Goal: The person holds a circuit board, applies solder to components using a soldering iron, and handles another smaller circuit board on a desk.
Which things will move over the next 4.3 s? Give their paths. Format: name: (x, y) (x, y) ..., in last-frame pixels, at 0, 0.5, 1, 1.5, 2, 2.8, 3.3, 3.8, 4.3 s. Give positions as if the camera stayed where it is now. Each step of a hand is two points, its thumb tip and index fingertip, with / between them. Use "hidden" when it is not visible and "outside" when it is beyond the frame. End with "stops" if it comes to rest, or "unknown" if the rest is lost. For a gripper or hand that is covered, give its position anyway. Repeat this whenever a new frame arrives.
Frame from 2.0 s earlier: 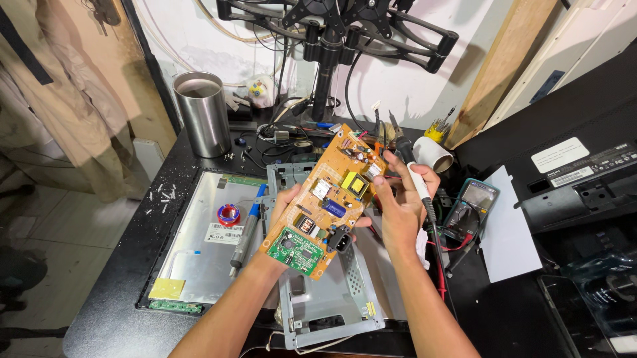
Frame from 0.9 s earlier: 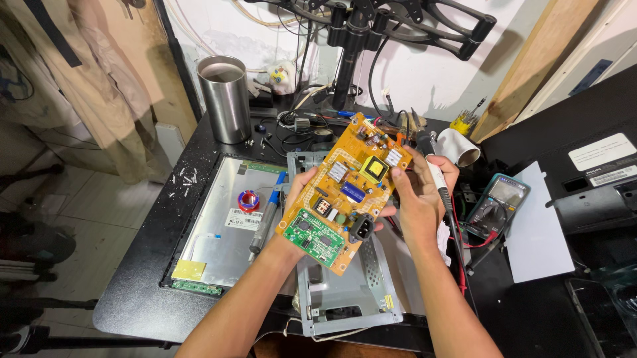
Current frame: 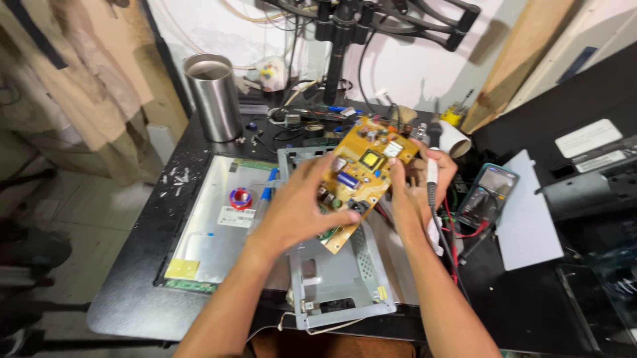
large power supply circuit board (tan top, green underside): (360, 181) (340, 171) (181, 200) (207, 215) (240, 215) (230, 217) stops
soldering iron with white and black handle: (433, 159) (430, 157) (421, 153) (411, 161) (422, 161) (455, 151) (423, 156) (417, 157) (407, 156)
left hand: (355, 221)/(329, 156) (339, 215)/(312, 164) (153, 192)/(185, 185) (183, 211)/(189, 192) (207, 213)/(211, 197) (359, 161)/(362, 148) (383, 157)/(374, 131) (382, 152)/(371, 122) (380, 178)/(370, 138)
right hand: (394, 163)/(428, 154) (400, 162)/(425, 158) (396, 158)/(417, 153) (387, 167)/(410, 158) (396, 162)/(418, 152) (440, 148)/(445, 144) (400, 157)/(417, 143) (394, 159)/(409, 146) (387, 160)/(390, 145)

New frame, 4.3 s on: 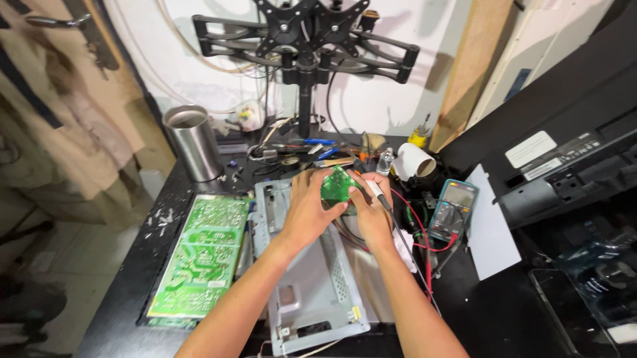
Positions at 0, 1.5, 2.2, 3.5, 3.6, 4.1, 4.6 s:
small green circuit board with black ribbon cable: (337, 186) (314, 210) (319, 209) (330, 203) (330, 201) (309, 188) (316, 195)
soldering iron with white and black handle: (369, 184) (353, 198) (359, 198) (361, 197) (360, 195) (359, 200) (359, 201)
left hand: (345, 207)/(331, 171) (235, 277)/(222, 256) (222, 261)/(208, 240) (338, 229)/(320, 175) (335, 232)/(321, 177) (319, 212)/(297, 162) (319, 220)/(298, 163)
right hand: (352, 190)/(354, 176) (332, 207)/(342, 193) (336, 205)/(352, 192) (340, 201)/(347, 188) (339, 200)/(345, 189) (348, 192)/(349, 186) (344, 198)/(348, 187)

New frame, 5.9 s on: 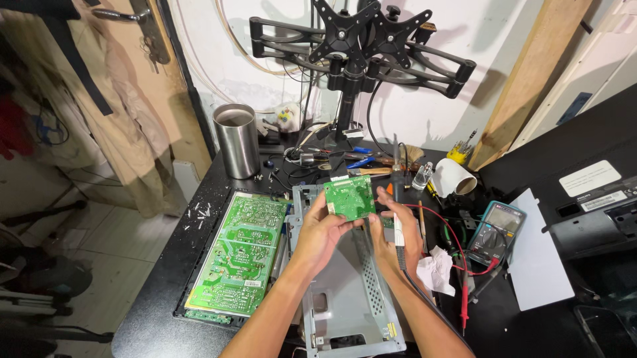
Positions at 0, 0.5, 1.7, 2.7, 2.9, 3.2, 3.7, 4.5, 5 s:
small green circuit board with black ribbon cable: (349, 197) (345, 204) (345, 215) (346, 209) (348, 207) (378, 189) (384, 186) (351, 206) (351, 208)
soldering iron with white and black handle: (398, 214) (402, 212) (398, 217) (394, 218) (396, 218) (409, 218) (419, 212) (394, 218) (390, 217)
left hand: (344, 215)/(346, 185) (353, 205)/(348, 196) (308, 191)/(356, 190) (314, 192)/(343, 186) (315, 193)/(343, 185) (337, 201)/(347, 183) (346, 206)/(355, 189) (326, 197)/(350, 191) (322, 196)/(349, 190)
right hand: (372, 217)/(387, 200) (372, 217)/(393, 202) (367, 223)/(390, 206) (365, 221)/(383, 203) (367, 221)/(387, 204) (388, 213)/(402, 203) (399, 210)/(414, 199) (363, 221)/(386, 210) (354, 226)/(381, 209)

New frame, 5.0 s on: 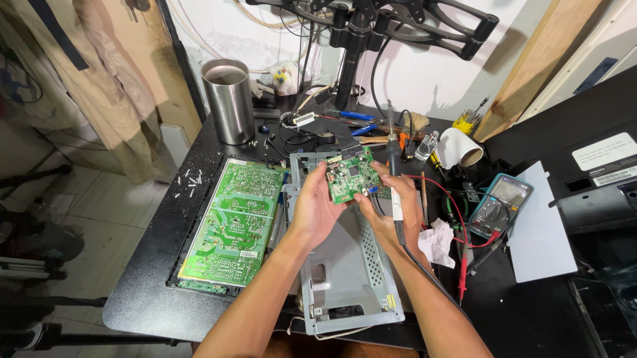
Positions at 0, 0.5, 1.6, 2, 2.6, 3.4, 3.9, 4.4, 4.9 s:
small green circuit board with black ribbon cable: (352, 176) (357, 174) (376, 170) (377, 171) (377, 173) (367, 175) (368, 176) (372, 183) (343, 173)
soldering iron with white and black handle: (395, 186) (402, 185) (419, 184) (420, 184) (420, 182) (414, 181) (416, 182) (413, 182) (408, 179)
left hand: (321, 163)/(351, 157) (327, 168)/(359, 161) (353, 181)/(347, 153) (354, 184)/(348, 154) (354, 183)/(350, 158) (341, 182)/(343, 178) (341, 183)/(344, 178) (364, 203)/(371, 177) (330, 170)/(334, 167)
right hand: (355, 195)/(386, 177) (368, 188)/(394, 175) (398, 183)/(418, 171) (397, 183)/(419, 170) (394, 182)/(419, 168) (380, 188)/(409, 175) (384, 189)/(412, 174) (388, 185)/(410, 169) (400, 183)/(407, 163)

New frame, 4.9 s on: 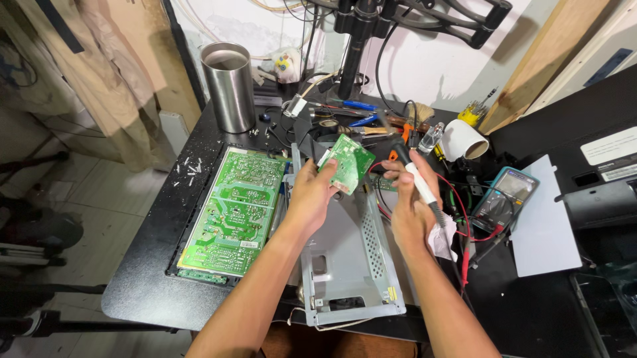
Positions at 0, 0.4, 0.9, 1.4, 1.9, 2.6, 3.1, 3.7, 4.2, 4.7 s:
soldering iron with white and black handle: (414, 172) (421, 172) (419, 181) (417, 182) (410, 185) stops
left hand: (333, 161)/(337, 158) (335, 164)/(335, 148) (338, 162)/(339, 140) (338, 161)/(337, 137) stops
right hand: (405, 175)/(413, 155) (426, 176)/(421, 162) (408, 178)/(425, 173) (406, 179)/(421, 175) (396, 182)/(412, 177) (400, 180)/(411, 173) stops

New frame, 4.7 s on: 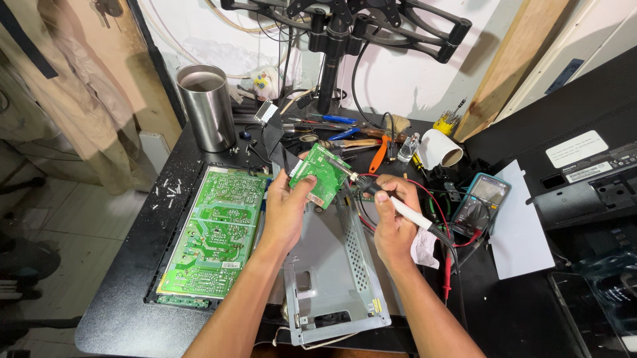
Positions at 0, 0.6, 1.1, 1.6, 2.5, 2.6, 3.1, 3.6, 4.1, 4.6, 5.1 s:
small green circuit board with black ribbon cable: (320, 175) (320, 174) (319, 174) (319, 175) (320, 176) (320, 176) (320, 176) (319, 174) (321, 176) (333, 181) (342, 186)
soldering iron with white and black handle: (388, 196) (395, 200) (402, 200) (394, 202) (393, 202) (393, 202) (394, 203) (393, 201) (393, 201) (425, 189) (407, 195)
left hand: (312, 178)/(311, 154) (314, 178)/(311, 153) (312, 177)/(311, 153) (314, 177)/(313, 154) (314, 178)/(314, 156) (314, 178)/(313, 157) (314, 177)/(314, 155) (313, 176)/(313, 156) (314, 177)/(314, 156) (325, 179)/(318, 160) (333, 182)/(331, 163)
right hand: (380, 193)/(385, 187) (388, 198)/(397, 191) (395, 198)/(405, 191) (384, 199)/(395, 192) (383, 199)/(394, 192) (382, 199)/(394, 192) (384, 201)/(395, 193) (384, 200)/(395, 193) (383, 200)/(394, 192) (416, 182)/(425, 170) (374, 189)/(392, 178)

